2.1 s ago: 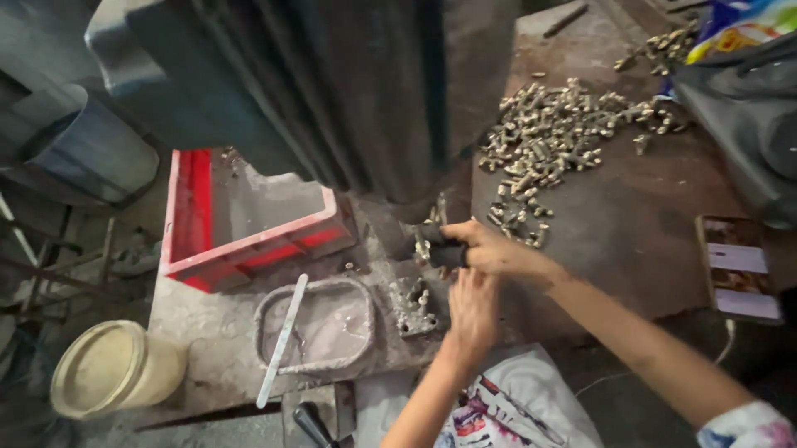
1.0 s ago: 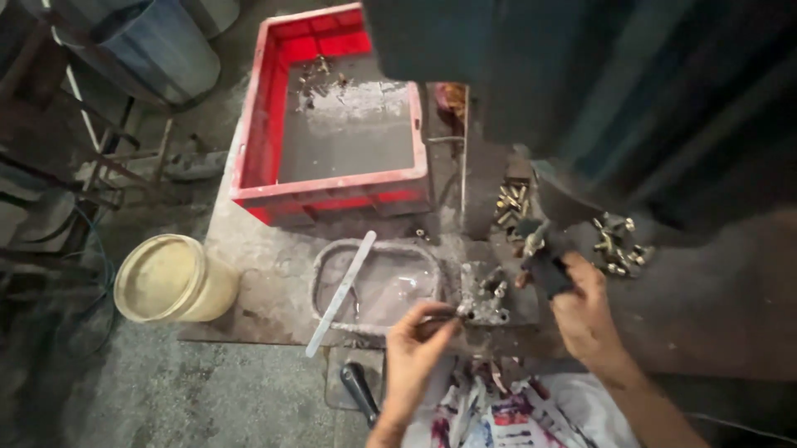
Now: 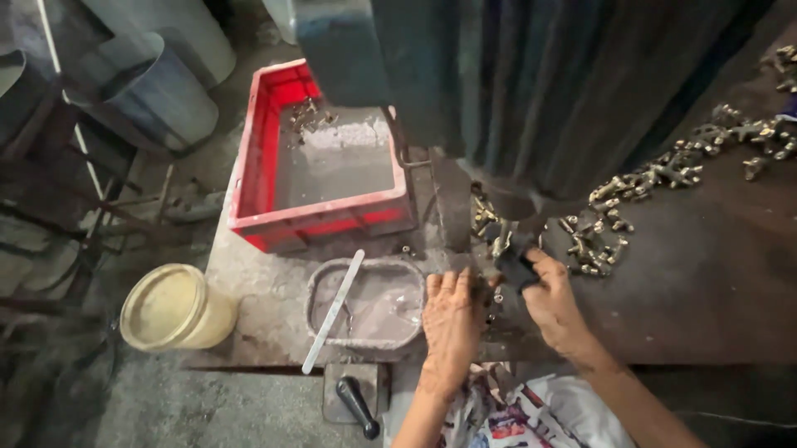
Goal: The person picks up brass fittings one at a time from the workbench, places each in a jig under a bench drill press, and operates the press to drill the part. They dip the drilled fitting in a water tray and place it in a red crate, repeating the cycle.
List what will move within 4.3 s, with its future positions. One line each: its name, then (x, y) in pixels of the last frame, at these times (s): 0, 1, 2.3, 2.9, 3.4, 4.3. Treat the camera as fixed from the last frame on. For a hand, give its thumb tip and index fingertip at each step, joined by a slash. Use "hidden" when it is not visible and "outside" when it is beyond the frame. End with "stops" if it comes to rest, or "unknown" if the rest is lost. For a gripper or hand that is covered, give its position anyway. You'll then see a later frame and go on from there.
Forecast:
black hand-held gripping tool: (517, 265) (521, 270) (516, 272) (519, 283) (522, 248) (513, 271)
brass fitting: (478, 286) (465, 266) (503, 244) (500, 243) (498, 243) (499, 252)
left hand: (472, 299)/(470, 272) (466, 273)/(446, 238) (502, 261)/(496, 233) (578, 304)/(594, 284) (536, 332)/(533, 307) (550, 273)/(547, 271)
right hand: (518, 275)/(502, 269) (520, 272)/(507, 257) (515, 282)/(505, 266) (531, 284)/(528, 256) (514, 251)/(506, 257) (525, 284)/(520, 255)

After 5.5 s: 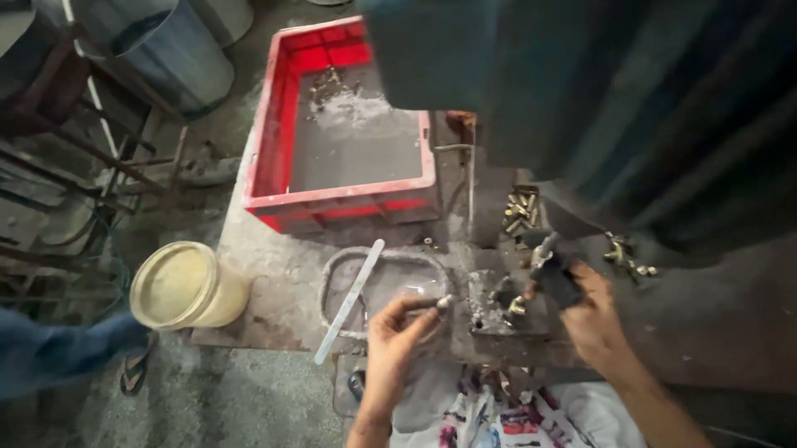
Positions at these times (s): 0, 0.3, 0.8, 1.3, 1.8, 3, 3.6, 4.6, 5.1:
black hand-held gripping tool: (558, 281) (546, 279) (553, 281) (547, 282) (551, 283) (540, 313) (548, 300) (575, 270) (556, 269)
brass fitting: (543, 254) (533, 254) (547, 256) (542, 255) (541, 253) (321, 85) hidden hidden hidden
brass fitting: (432, 304) (486, 334) (497, 309) (478, 301) (491, 285) (520, 298) hidden (547, 257) (530, 256)
left hand: (432, 315)/(434, 303) (487, 346)/(484, 331) (493, 319)/(488, 306) (483, 312)/(483, 298) (502, 301)/(488, 270) (525, 322)/(518, 294) (578, 326)/(577, 308) (541, 351)/(566, 311) (588, 340)/(590, 326)
right hand: (555, 295)/(538, 270) (543, 292)/(525, 274) (552, 298)/(533, 277) (550, 295)/(529, 272) (556, 293)/(532, 271) (554, 337)/(541, 289) (540, 321)/(549, 287) (564, 276)/(545, 263) (572, 282)/(548, 251)

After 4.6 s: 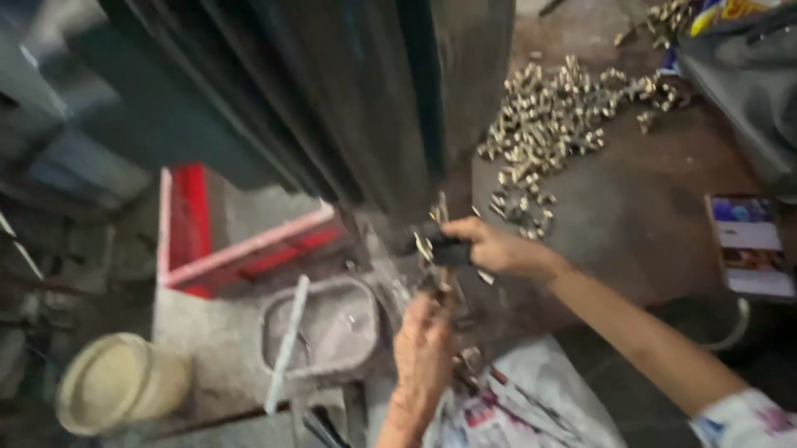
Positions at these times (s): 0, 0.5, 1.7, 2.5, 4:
black hand-held gripping tool: (448, 250) (448, 255) (427, 264) (435, 266) (479, 348)
brass fitting: (433, 286) hidden (397, 324) (409, 284) hidden
left hand: (444, 329)/(452, 288) (493, 308)/(493, 296) (396, 340)/(392, 331) (408, 290)/(402, 281) (411, 388)/(417, 368)
right hand: (439, 258)/(425, 252) (463, 261)/(437, 241) (431, 279)/(408, 265) (444, 281)/(419, 261) (496, 348)/(464, 335)

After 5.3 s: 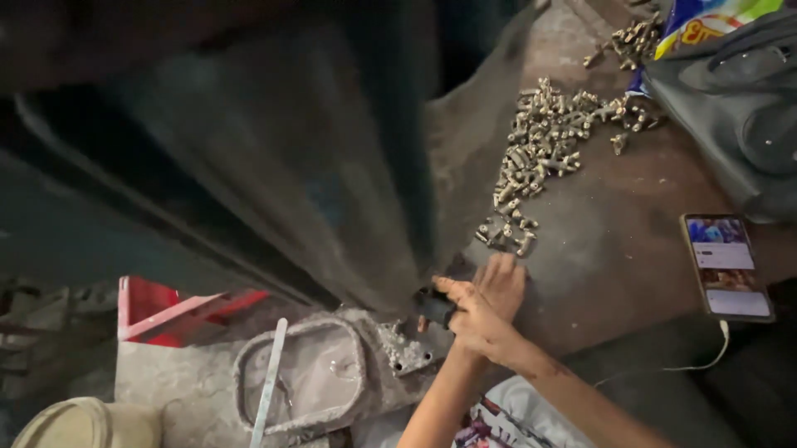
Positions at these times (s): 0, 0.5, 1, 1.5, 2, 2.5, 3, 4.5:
black hand-held gripping tool: (437, 306) (428, 287) (435, 286) (435, 292) (431, 307) (430, 304) (414, 309) (414, 309)
brass fitting: hidden (453, 358) (408, 317) (364, 335) (321, 353) (325, 345) (365, 378) (368, 332)
left hand: (514, 286)/(515, 276) (461, 372)/(459, 345) (418, 364)/(408, 323) (490, 359)/(489, 356) (326, 357)/(323, 346) (328, 347)/(327, 338) (374, 386)/(368, 375) (382, 341)/(369, 320)
right hand: (446, 322)/(430, 293) (414, 295)/(400, 293) (426, 299)/(403, 291) (454, 307)/(429, 278) (431, 318)/(411, 300) (440, 323)/(408, 294) (423, 328)/(399, 303) (416, 319)/(392, 303)

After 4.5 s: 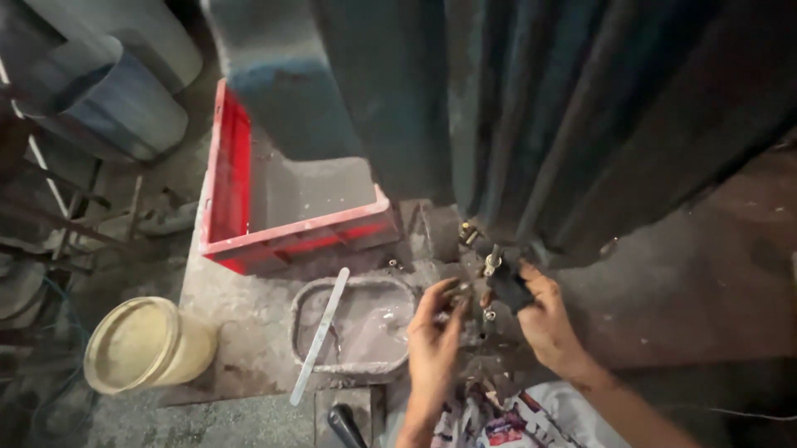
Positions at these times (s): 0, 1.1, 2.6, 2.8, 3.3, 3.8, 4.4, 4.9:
black hand-held gripping tool: (509, 285) (545, 392) (512, 274) (525, 267) (503, 273) (497, 280) (517, 284) (527, 284)
brass fitting: (455, 296) hidden (486, 271) (496, 266) (483, 254) (476, 265) (501, 257) (510, 258)
brass fitting: hidden hidden (565, 346) (545, 328) hidden hidden (392, 306) (399, 308)
left hand: (467, 308)/(457, 285) (487, 396)/(488, 379) (568, 348)/(568, 346) (532, 346)/(532, 322) (498, 329)/(500, 300) (591, 270)/(594, 255) (392, 309)/(392, 303) (400, 312)/(401, 304)
right hand: (508, 295)/(488, 274) (559, 384)/(521, 357) (505, 283)/(490, 273) (513, 270)/(499, 274) (518, 282)/(502, 251) (518, 302)/(504, 264) (520, 301)/(499, 277) (538, 289)/(531, 289)

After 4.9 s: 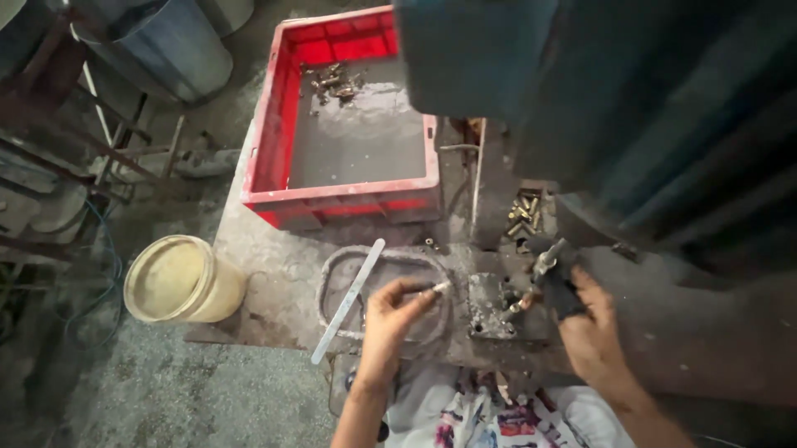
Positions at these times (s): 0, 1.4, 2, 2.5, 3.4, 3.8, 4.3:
black hand-held gripping tool: (560, 289) (553, 291) (546, 299) (561, 395) (556, 339) (554, 310) (579, 274)
brass fitting: (428, 291) (487, 315) (540, 274) hidden hidden hidden (548, 264)
left hand: (429, 295)/(431, 287) (491, 326)/(484, 309) (521, 313)/(543, 281) (504, 423)/(505, 405) (558, 340)/(561, 334) (648, 290)/(660, 270) (569, 364)/(586, 341)
right hand: (571, 295)/(563, 294) (553, 291)/(536, 283) (548, 305)/(542, 285) (586, 406)/(547, 379) (570, 312)/(572, 286) (553, 319)/(532, 302) (563, 277)/(548, 274)

